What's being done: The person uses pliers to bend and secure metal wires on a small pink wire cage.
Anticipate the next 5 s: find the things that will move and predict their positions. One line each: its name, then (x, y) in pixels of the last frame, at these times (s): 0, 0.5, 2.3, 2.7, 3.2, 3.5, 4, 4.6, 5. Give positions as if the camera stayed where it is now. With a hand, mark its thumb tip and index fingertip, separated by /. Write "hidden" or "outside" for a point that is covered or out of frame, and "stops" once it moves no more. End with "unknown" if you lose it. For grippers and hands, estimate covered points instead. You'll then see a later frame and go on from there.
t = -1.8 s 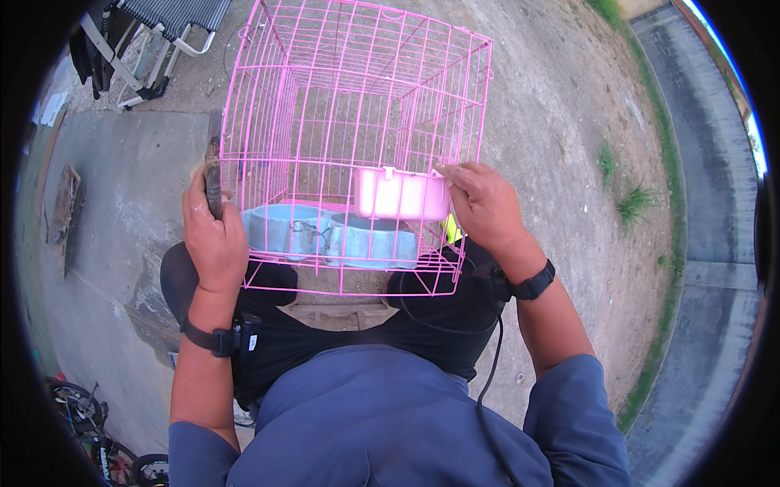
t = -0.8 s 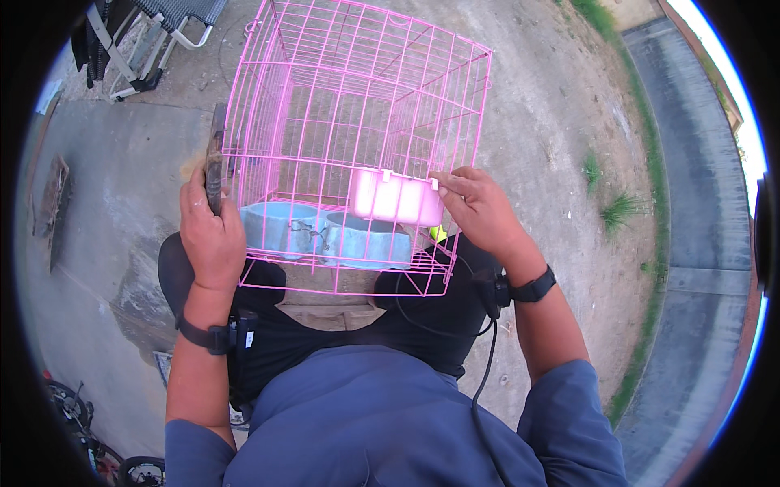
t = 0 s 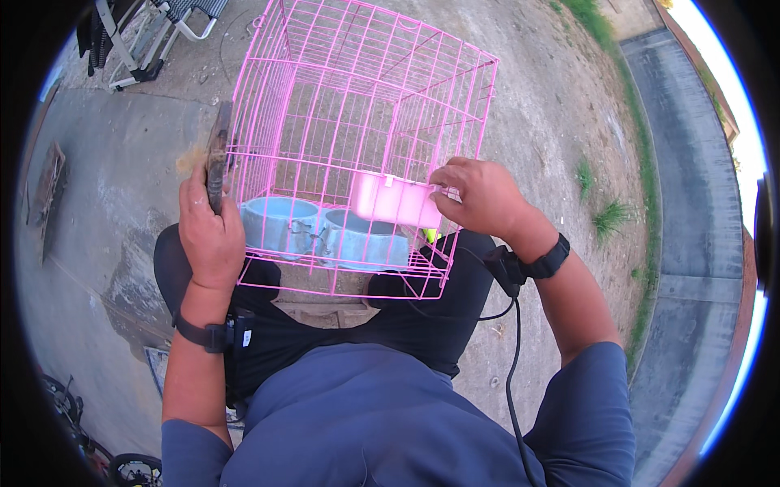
pink plastic feeder cup: (396, 200) (397, 199) (393, 199) (391, 199) (383, 196) (380, 195) (391, 168) (404, 187) (404, 187)
right hand: (438, 196)/(437, 185) (439, 192)/(434, 177) (433, 200)/(441, 188) (407, 195)/(416, 183) (394, 189)/(400, 173) (394, 185)/(396, 169) (408, 170)/(401, 162) (478, 172)/(478, 166) (475, 178)/(480, 167)

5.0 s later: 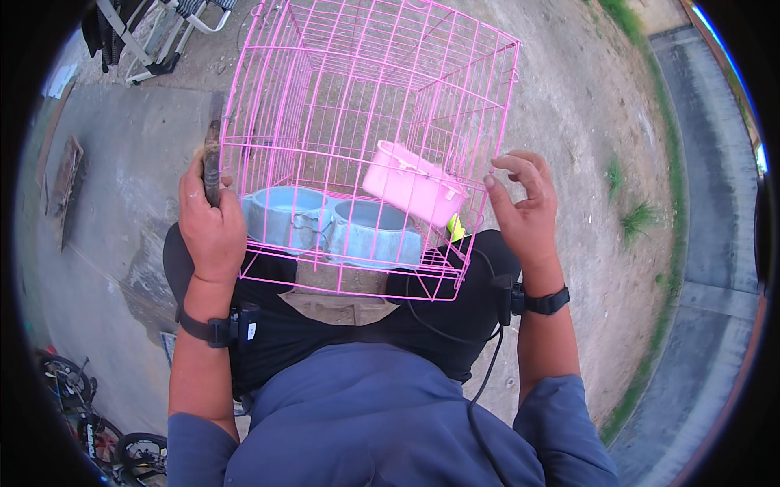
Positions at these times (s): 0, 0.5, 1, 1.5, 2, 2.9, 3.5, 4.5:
pink wire cage: (363, 146) (367, 144) (368, 138) (363, 142) (371, 154) (372, 155) (375, 160) (392, 161)
rusty metal pliers: (212, 157) (209, 155) (198, 162) (177, 168) (171, 169) (176, 169) (183, 156) (317, 277)
pink plastic feeder cup: (416, 184) (416, 184) (416, 184) (427, 167) (443, 153) (446, 138) (443, 159) (498, 184)
left hand: (217, 188)/(205, 152) (218, 185)/(205, 150) (209, 190)/(195, 158) (198, 196)/(185, 166) (190, 195)/(183, 168) (193, 193)/(188, 167) (197, 184)/(190, 158) (320, 344)/(325, 295)
right hand: (499, 174)/(505, 162) (471, 186)/(456, 183) (465, 182)/(452, 181) (431, 160)/(413, 174) (435, 147)/(391, 174) (444, 139)/(395, 159) (451, 155)/(404, 160) (463, 162)/(430, 172)

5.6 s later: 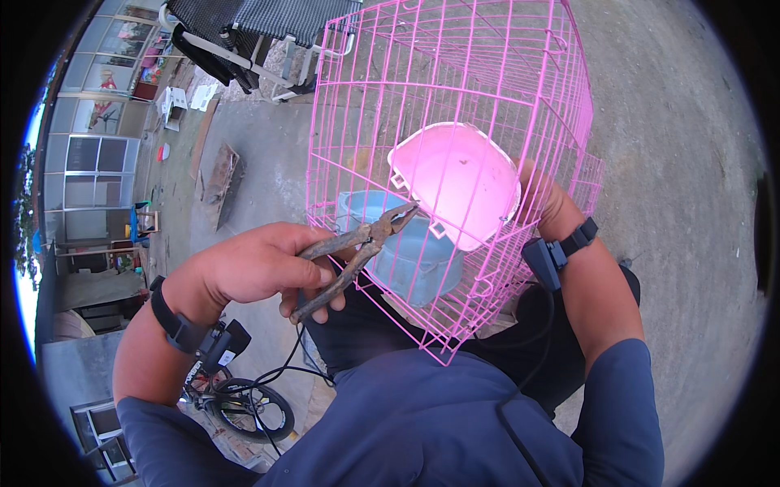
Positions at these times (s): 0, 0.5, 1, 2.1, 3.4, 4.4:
rusty metal pliers: (363, 247) (363, 243) (370, 245) (366, 237) (375, 247) (384, 253)
left hand: (330, 276)/(352, 266) (350, 292)/(346, 280) (367, 290)/(359, 269) (347, 269)/(355, 270) (378, 303)/(377, 280) (380, 303)/(391, 288)
right hand: (495, 157)/(462, 154) (502, 156)/(468, 160) (494, 160)/(468, 170) (499, 150)/(457, 146) (495, 150)/(452, 162) (497, 147)/(447, 158)

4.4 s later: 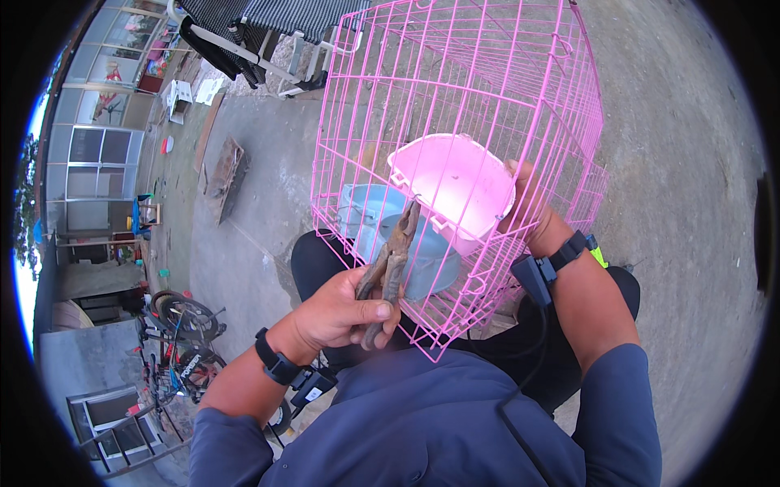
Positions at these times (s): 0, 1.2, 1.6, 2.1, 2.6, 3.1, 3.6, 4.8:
rusty metal pliers: (394, 258) (373, 246) (369, 253) (376, 246) (378, 245) (381, 248) (383, 248) (386, 251)
left hand: (389, 307)/(399, 292) (355, 281)/(365, 276) (362, 284)/(361, 285) (356, 279)/(366, 285) (356, 274)/(370, 279) (353, 268)/(381, 275) (358, 266)/(379, 277) (364, 285)/(401, 265)
right hand: (505, 157)/(456, 165) (500, 160)/(452, 152) (502, 160)/(455, 148) (497, 167)/(458, 144) (495, 160)/(454, 153) (503, 166)/(455, 150) (512, 169)/(460, 145) (511, 172)/(459, 152)

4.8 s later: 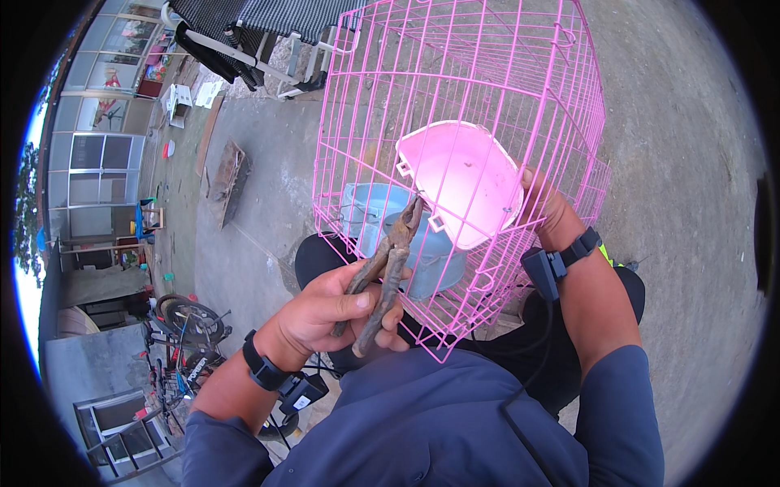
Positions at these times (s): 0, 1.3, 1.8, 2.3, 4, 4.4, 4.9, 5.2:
pink wire cage: (459, 161) (463, 158) (465, 156) (463, 151) (447, 154) stops
rusty metal pliers: (391, 256) (384, 240) (383, 229) (374, 232) (369, 228) (358, 250) (360, 267) (354, 273)
pink plastic feeder cup: (459, 183) (456, 184) (454, 182) (454, 175) (505, 164) (485, 168) (443, 154) (396, 148)
left hand: (370, 292)/(407, 269) (380, 283)/(371, 258) (368, 268)/(362, 238) (361, 265)/(361, 235) (371, 254)/(367, 226) (364, 274)/(361, 248) (362, 288)/(362, 264) (358, 293)/(359, 269)
right hand: (517, 172)/(463, 151) (511, 166)/(465, 155) (507, 165)/(459, 151) (506, 154)/(458, 153) (542, 145)/(527, 146) (517, 152)/(503, 144) (470, 124)/(454, 136) (424, 118)/(407, 133)

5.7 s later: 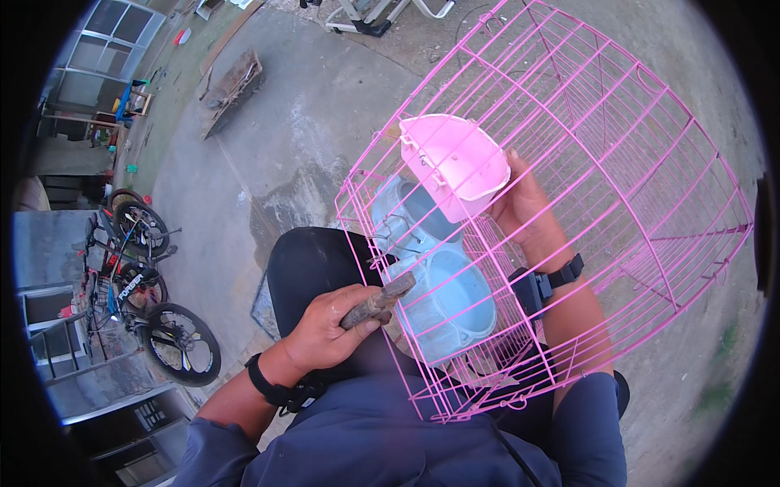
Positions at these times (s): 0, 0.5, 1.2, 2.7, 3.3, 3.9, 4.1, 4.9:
rusty metal pliers: (378, 301) (382, 304) (384, 306) (388, 306) (390, 307) (389, 304) (382, 292) (350, 172)
pink plastic feeder cup: (455, 164) (460, 162) (450, 166) (450, 163) (456, 163) (455, 171) (456, 170) (476, 145)
left hand: (376, 323)/(385, 295) (379, 324)/(387, 299) (381, 321)/(387, 305) (382, 323)/(391, 299) (382, 322)/(393, 298) (384, 322)/(392, 299) (381, 321)/(389, 298) (323, 207)/(339, 185)
right hand: (508, 147)/(471, 150) (516, 148)/(477, 149) (504, 159)/(455, 168) (484, 180)/(454, 182) (497, 172)/(461, 175) (496, 179)/(462, 186) (496, 179)/(464, 186) (503, 171)/(475, 158)

